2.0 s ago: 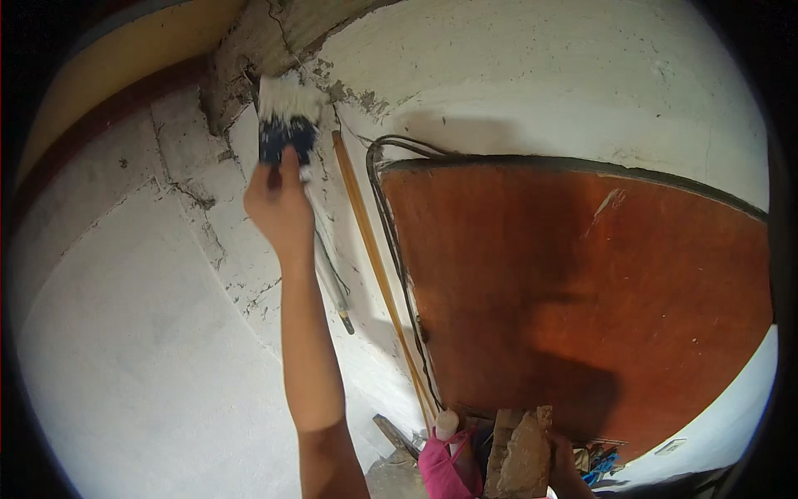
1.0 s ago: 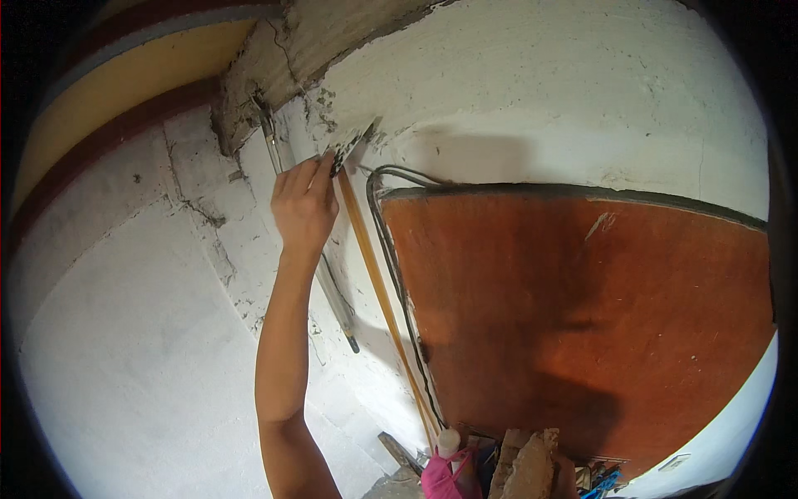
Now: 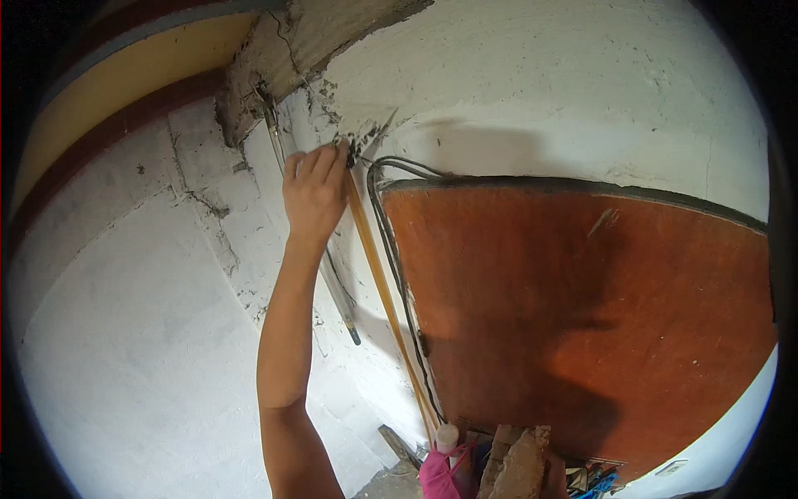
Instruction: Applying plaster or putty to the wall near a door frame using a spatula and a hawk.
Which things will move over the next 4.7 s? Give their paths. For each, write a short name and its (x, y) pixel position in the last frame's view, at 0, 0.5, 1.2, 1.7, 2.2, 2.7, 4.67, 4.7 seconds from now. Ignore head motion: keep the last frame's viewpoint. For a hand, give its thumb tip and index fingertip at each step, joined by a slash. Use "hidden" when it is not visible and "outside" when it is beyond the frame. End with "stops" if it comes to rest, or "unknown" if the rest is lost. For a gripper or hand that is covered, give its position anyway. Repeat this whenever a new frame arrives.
dark blue putty scraper: (365, 140) (349, 128) (346, 120) (366, 128) (368, 136) (352, 122) (294, 185) (302, 198)
left hand: (332, 168)/(347, 142) (350, 158)/(350, 139) (351, 152)/(345, 132) (362, 161)/(359, 137) (348, 169)/(352, 139) (329, 156)/(332, 127) (283, 207)/(285, 194) (286, 226)/(286, 216)

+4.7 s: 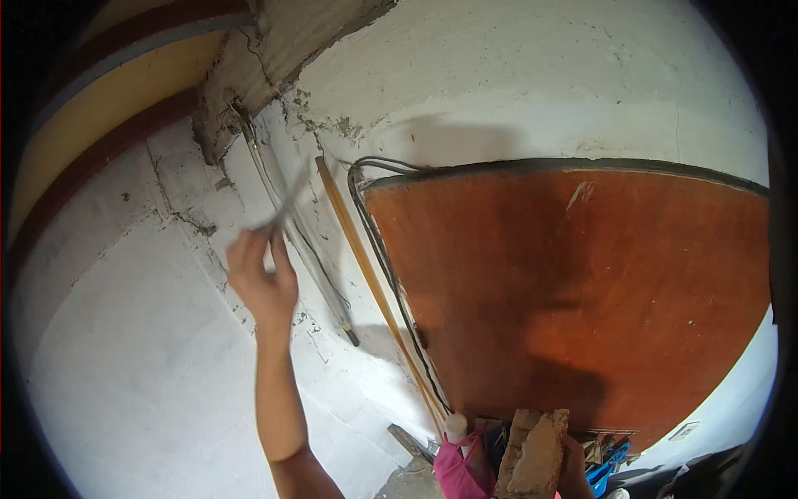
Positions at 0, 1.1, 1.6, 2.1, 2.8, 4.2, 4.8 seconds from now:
dark blue putty scraper: (287, 206) (469, 448) (473, 457) (480, 447) (486, 456) (501, 443) (503, 450)
rectangular hawk board with putty: (534, 454) (531, 455) (524, 462) (520, 465) stops
left hand: (274, 234)/(273, 225) (454, 458)/(455, 455) (458, 462)/(459, 459) (467, 447)/(469, 447) (471, 454)/(472, 453) (491, 440)/(480, 446) (490, 449)/(481, 451)
right hand: (566, 434)/(548, 430) (566, 430)/(544, 432) (557, 434)/(536, 438) (554, 437)/(536, 441) (545, 443)/(532, 443) stops

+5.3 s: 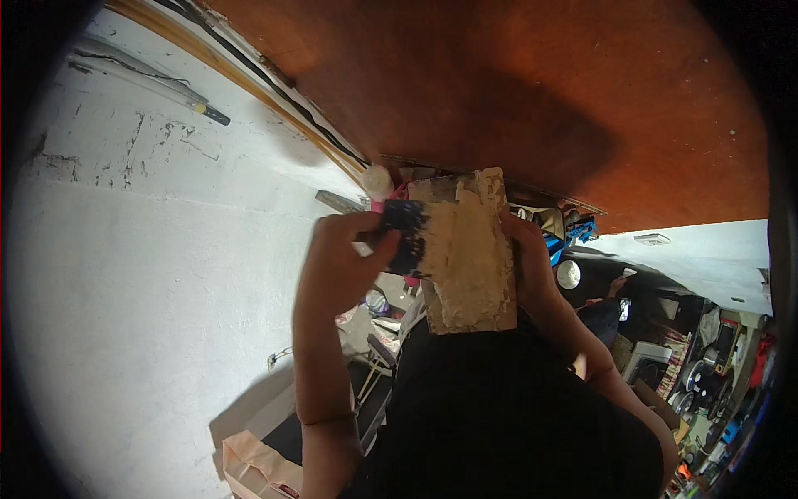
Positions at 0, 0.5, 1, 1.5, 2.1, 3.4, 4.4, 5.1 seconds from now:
dark blue putty scraper: (421, 238) (407, 232) (401, 245) (398, 217) (378, 182) (381, 202) (380, 184) (185, 96)
rectangular hawk board with putty: (465, 252) (460, 250) (458, 247) (459, 242) (468, 234) (469, 226) (473, 222) (466, 227)
left hand: (392, 235)/(384, 234) (382, 229)/(388, 225) (375, 235)/(384, 229) (366, 218)/(379, 212) (356, 201)/(361, 193) (355, 222)/(363, 217) (367, 210)/(366, 202) (176, 143)/(175, 141)
right hand: (508, 219)/(479, 218) (499, 213)/(480, 214) (498, 211)/(477, 211) (501, 208)/(470, 204) (506, 200)/(479, 200) (508, 190)/(479, 192) (514, 187)/(485, 185) (502, 191)/(478, 190)

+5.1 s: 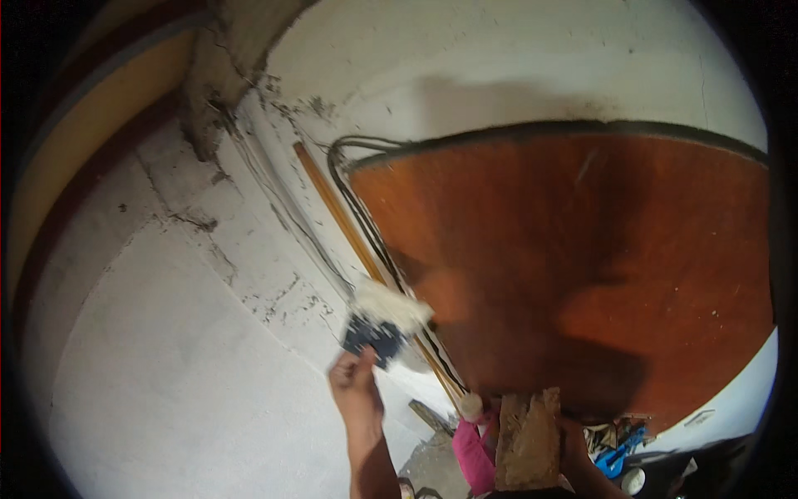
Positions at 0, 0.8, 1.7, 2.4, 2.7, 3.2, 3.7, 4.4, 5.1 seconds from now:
dark blue putty scraper: (383, 324) (255, 90) (253, 96) (263, 101) (238, 91) (248, 78) (251, 75) (241, 95) (220, 104)
left hand: (370, 349)/(371, 347) (258, 101)/(254, 105) (254, 122)/(252, 107) (242, 122)/(245, 105) (216, 121)/(219, 101) (217, 71)/(228, 67) (223, 69)/(227, 63) (228, 105)/(223, 112) (228, 113)/(228, 127)
right hand: (558, 415)/(542, 415) (569, 419)/(555, 413) (568, 416)/(557, 410) (568, 417)/(558, 413) (570, 416)/(559, 411) (564, 419)/(546, 415) (565, 416)/(547, 412) (571, 421)/(553, 417) (571, 421)/(555, 416)

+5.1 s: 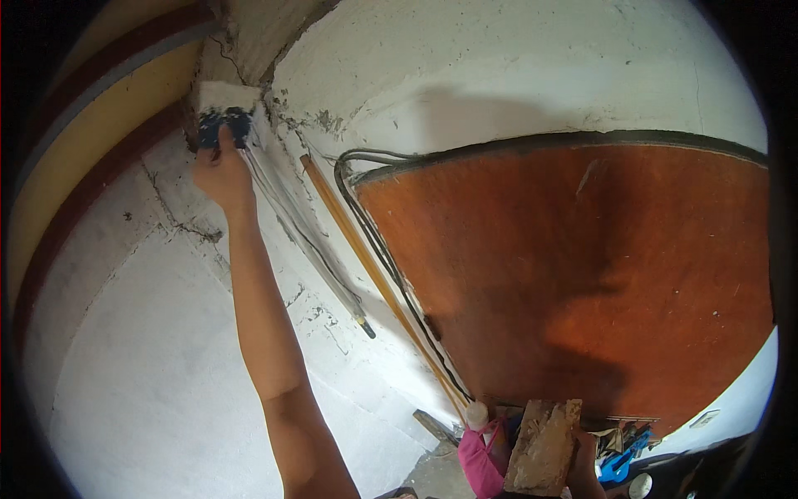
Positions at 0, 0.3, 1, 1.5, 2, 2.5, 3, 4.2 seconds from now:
dark blue putty scraper: (227, 115) (252, 115) (248, 114) (248, 110) (240, 116) (242, 117) (248, 103) (275, 109)
left hand: (236, 124)/(235, 138) (241, 125)/(241, 145) (244, 121)/(247, 140) (249, 120)/(242, 134) (236, 124)/(237, 144) (240, 124)/(241, 147) (254, 109)/(247, 130) (271, 127)/(270, 112)

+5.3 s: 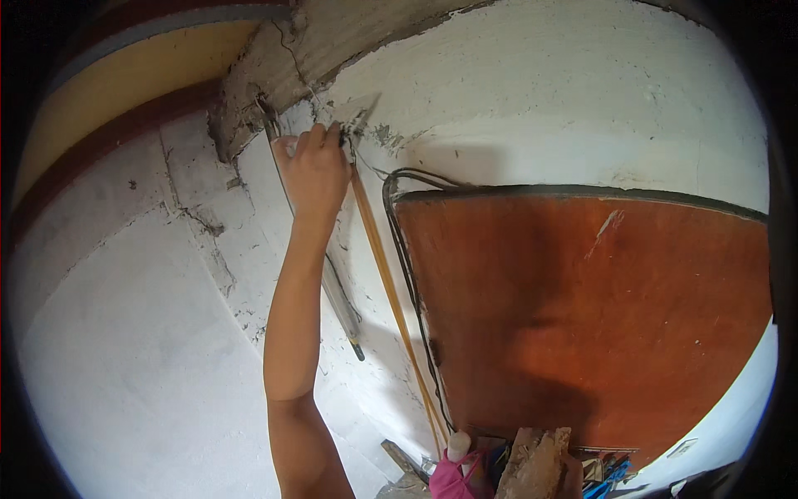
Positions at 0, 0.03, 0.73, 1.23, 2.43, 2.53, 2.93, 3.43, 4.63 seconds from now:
dark blue putty scraper: (353, 124) (355, 125) (361, 123) (353, 115) (343, 108) (349, 115) (364, 122) (343, 121) (467, 439)
rectangular hawk board with putty: (535, 469) (535, 470) (537, 470) (539, 469) (545, 468) (546, 467) (547, 466) (548, 472) (554, 472)
left hand: (330, 151)/(332, 126) (330, 152)/(333, 127) (341, 153)/(345, 123) (332, 141)/(332, 117) (330, 133)/(333, 109) (328, 136)/(330, 116) (342, 145)/(344, 131) (333, 151)/(332, 136) (455, 447)/(455, 448)
right hand: (557, 467)/(564, 452) (556, 468)/(564, 453) (565, 460)/(557, 451) (570, 453)/(559, 449) (580, 450)/(571, 447) (575, 453)/(564, 451) (579, 449)/(565, 444) (580, 454)/(565, 446) (586, 454)/(568, 453)

